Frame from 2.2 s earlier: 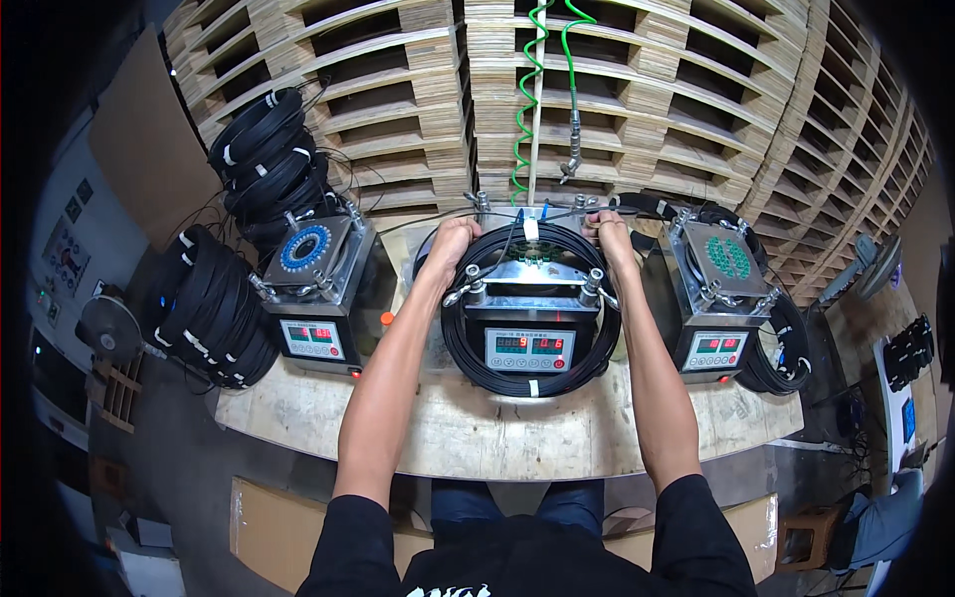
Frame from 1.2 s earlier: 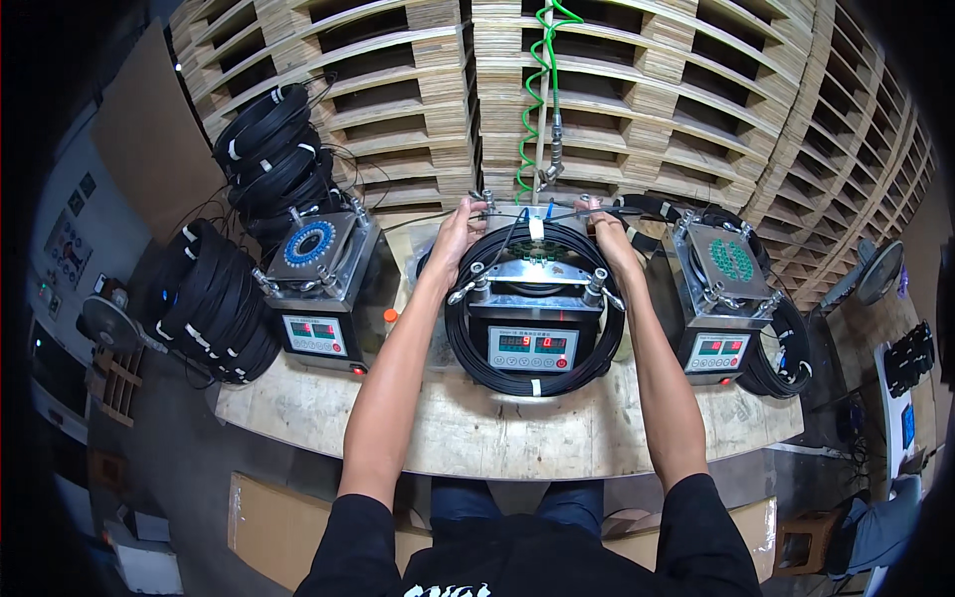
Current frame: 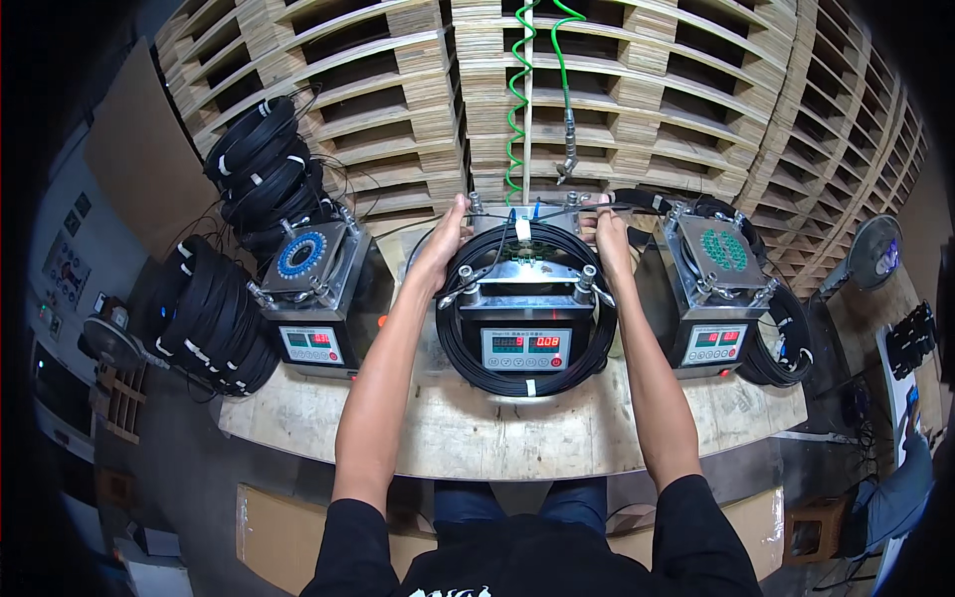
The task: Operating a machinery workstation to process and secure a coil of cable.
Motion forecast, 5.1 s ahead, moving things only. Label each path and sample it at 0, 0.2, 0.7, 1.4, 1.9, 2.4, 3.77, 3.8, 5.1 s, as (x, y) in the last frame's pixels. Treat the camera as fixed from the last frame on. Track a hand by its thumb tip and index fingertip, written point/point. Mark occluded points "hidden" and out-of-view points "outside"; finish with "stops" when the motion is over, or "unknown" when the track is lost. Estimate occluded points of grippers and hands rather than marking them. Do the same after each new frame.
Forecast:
right hand: (605, 199)/(582, 203) (596, 201)/(577, 208) (593, 201)/(578, 210) (593, 205)/(581, 210) (592, 207)/(578, 205) (600, 205)/(583, 209) (590, 209)/(579, 211) stops

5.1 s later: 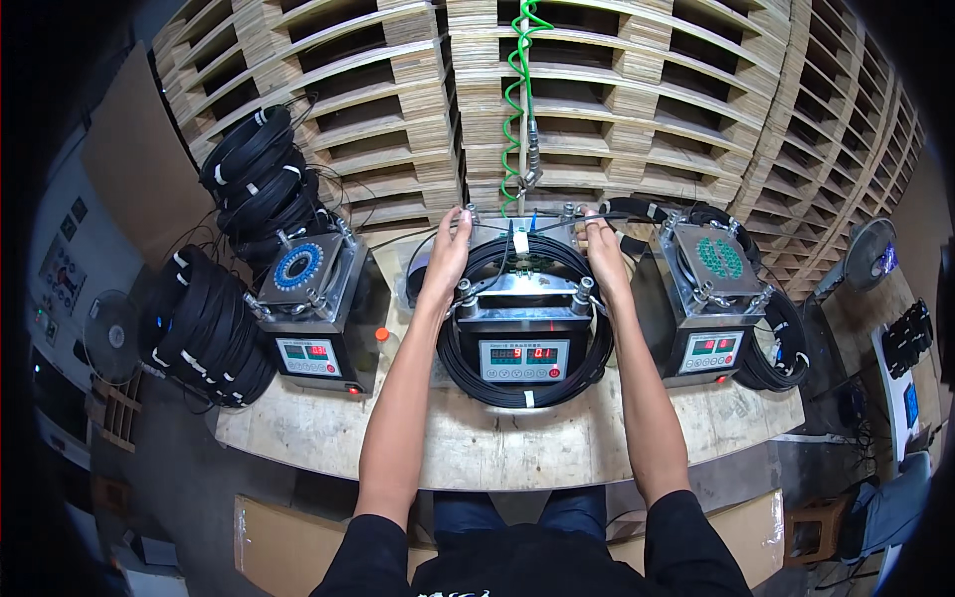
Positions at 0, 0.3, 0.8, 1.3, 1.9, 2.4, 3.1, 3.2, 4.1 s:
left hand: (466, 214)/(458, 212) (448, 213)/(435, 217) (464, 215)/(453, 215) (466, 212)/(446, 212) (465, 213)/(447, 213) (467, 215)/(449, 213) (480, 219)/(467, 215) (478, 219)/(462, 214) (475, 217)/(457, 209)

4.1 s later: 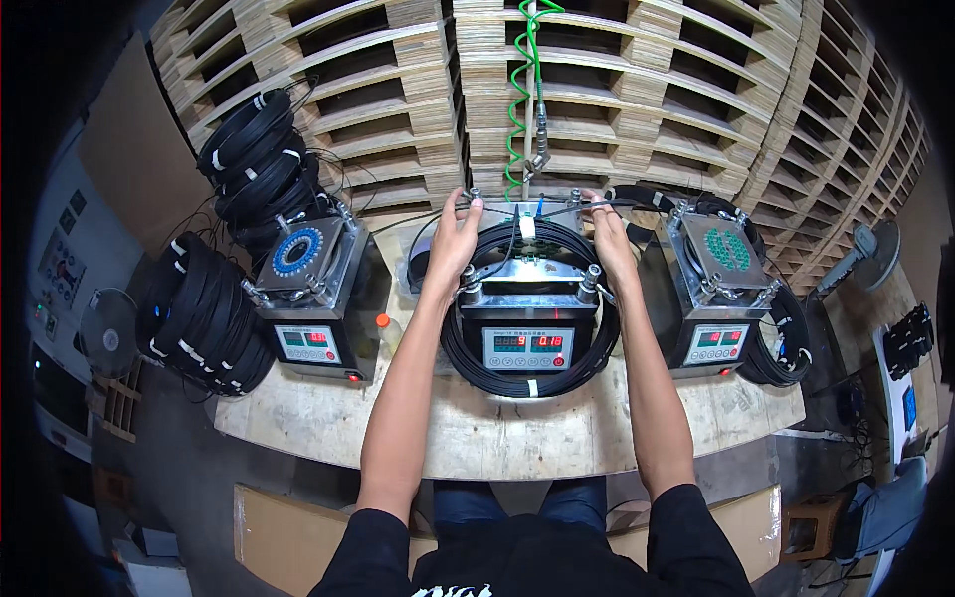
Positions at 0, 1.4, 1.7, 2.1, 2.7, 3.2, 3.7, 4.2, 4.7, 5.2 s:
left hand: (478, 201)/(459, 193) (439, 192)/(445, 198) (432, 194)/(451, 205) (437, 194)/(460, 203) (459, 200)/(470, 207) (467, 202)/(473, 202) (473, 200)/(479, 202) (453, 201)/(453, 206) (459, 199)/(457, 205) (473, 196)/(461, 196)
right hand: (597, 201)/(581, 194) (611, 199)/(589, 195) (614, 200)/(594, 199) (602, 199)/(576, 196) (593, 205)/(570, 204) (603, 201)/(593, 192) (606, 198)/(599, 188) (606, 201)/(594, 193) (597, 203)/(594, 195) (601, 202)/(602, 189)

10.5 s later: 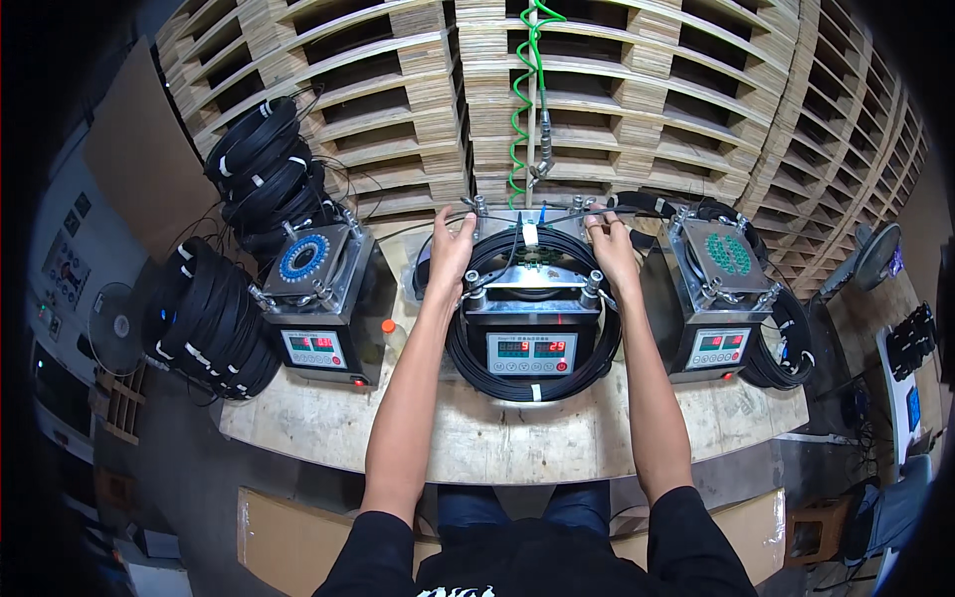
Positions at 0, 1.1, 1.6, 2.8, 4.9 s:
right hand: (590, 216)/(592, 209) (592, 216)/(591, 207) (591, 219)/(588, 211) (562, 197)/(576, 200) (589, 195)/(585, 199)

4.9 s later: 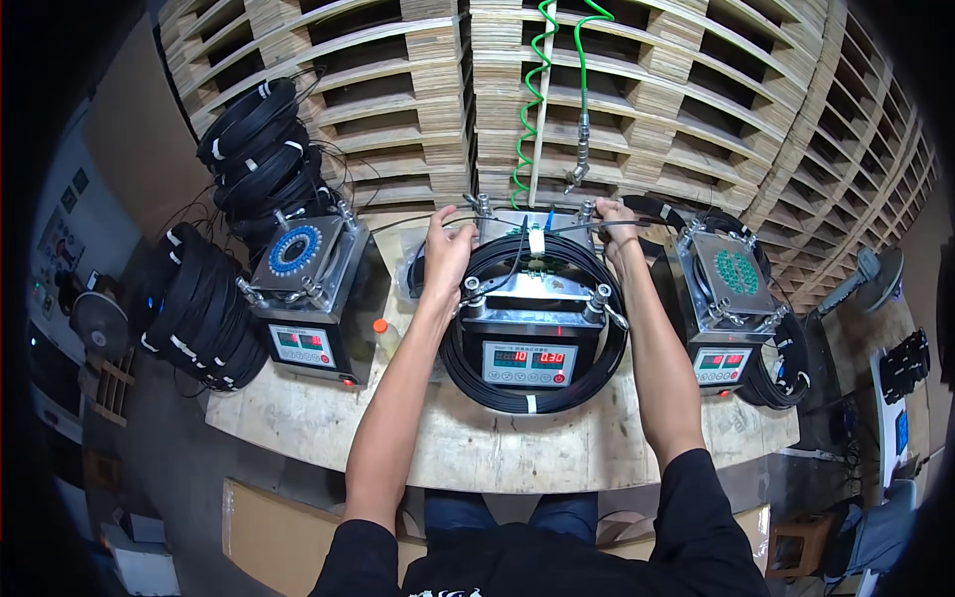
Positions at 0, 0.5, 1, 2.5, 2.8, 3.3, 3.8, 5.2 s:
metal clamp lever: (466, 301) (466, 301) (466, 301) (466, 301) (462, 300) (485, 309) (472, 308) (486, 307)
left hand: (472, 229)/(455, 210) (459, 220)/(442, 203) (459, 191)/(471, 195) (458, 212)/(458, 206) (457, 315)/(445, 310) (505, 310)/(492, 307) (474, 325)/(459, 329) (526, 207)/(514, 209)
right hand: (595, 199)/(592, 202) (592, 178)/(567, 200) (597, 209)/(585, 206) (619, 259)/(610, 253) (627, 295)/(627, 286) (617, 310)/(624, 317) (613, 320)/(627, 316) (554, 225)/(553, 215)

